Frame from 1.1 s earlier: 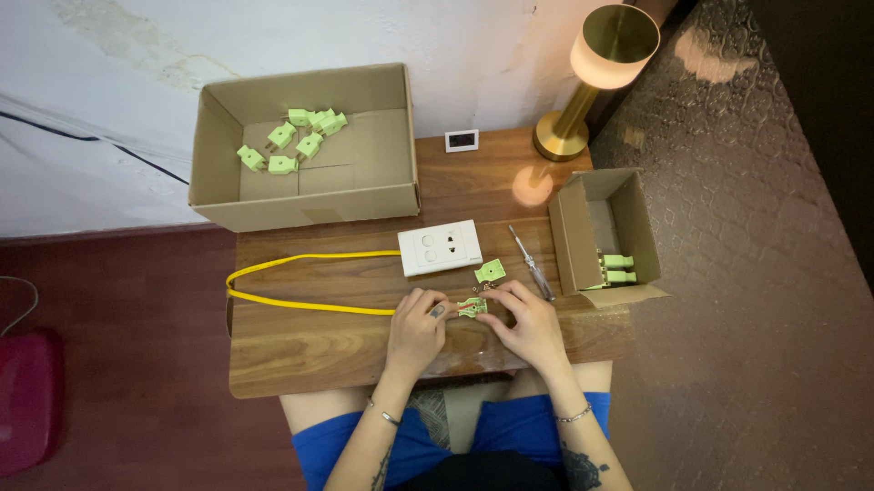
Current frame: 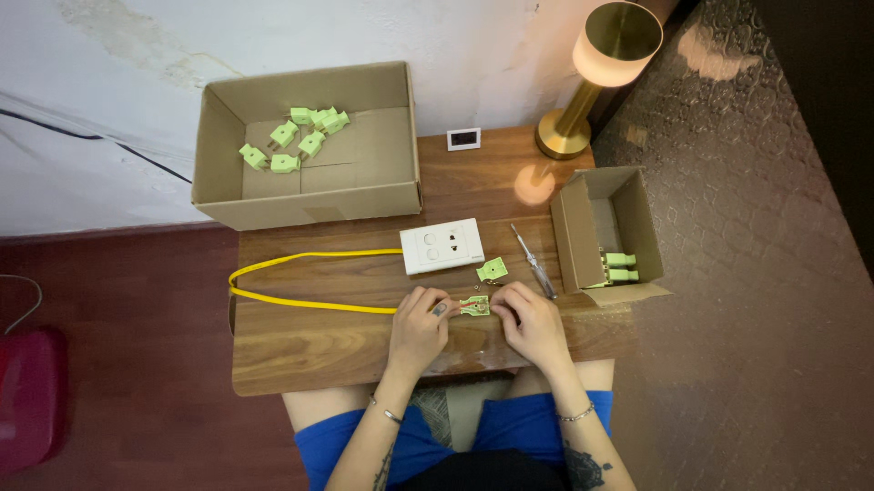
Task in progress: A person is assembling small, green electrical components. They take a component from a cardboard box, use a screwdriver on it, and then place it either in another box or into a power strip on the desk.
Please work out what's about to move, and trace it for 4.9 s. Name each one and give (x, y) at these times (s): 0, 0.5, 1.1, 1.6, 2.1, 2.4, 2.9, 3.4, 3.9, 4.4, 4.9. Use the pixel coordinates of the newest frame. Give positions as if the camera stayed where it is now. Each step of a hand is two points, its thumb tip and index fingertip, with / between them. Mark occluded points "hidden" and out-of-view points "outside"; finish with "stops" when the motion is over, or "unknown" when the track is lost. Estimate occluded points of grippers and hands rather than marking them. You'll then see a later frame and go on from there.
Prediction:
brass plug prong: (490, 282) (490, 282) (490, 282) (490, 282) (490, 282) (493, 282) (490, 291) (488, 299) stops
right hand: (487, 304)/(487, 304) (489, 307)/(490, 313) (494, 309)/(494, 317) (484, 315)/(486, 311) (482, 314)/(482, 308) (502, 288)/(497, 282) (497, 293)/(494, 290) (494, 300)/(487, 302) (496, 298)/(488, 303) (481, 308)/(482, 302) (482, 309)/(482, 298)

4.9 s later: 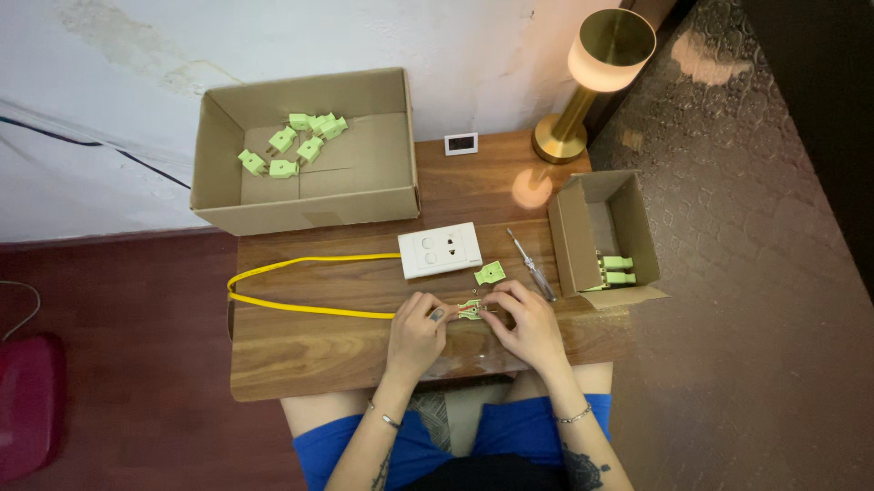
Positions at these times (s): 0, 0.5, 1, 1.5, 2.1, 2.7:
green plug cover: (489, 273) (489, 273) (499, 280) (503, 281) (501, 284) (474, 307)
right hand: (479, 313)/(479, 302) (497, 294)/(490, 287) (492, 293)/(501, 293) (504, 289)/(502, 275) (494, 293)/(505, 267) (475, 318)/(476, 294)

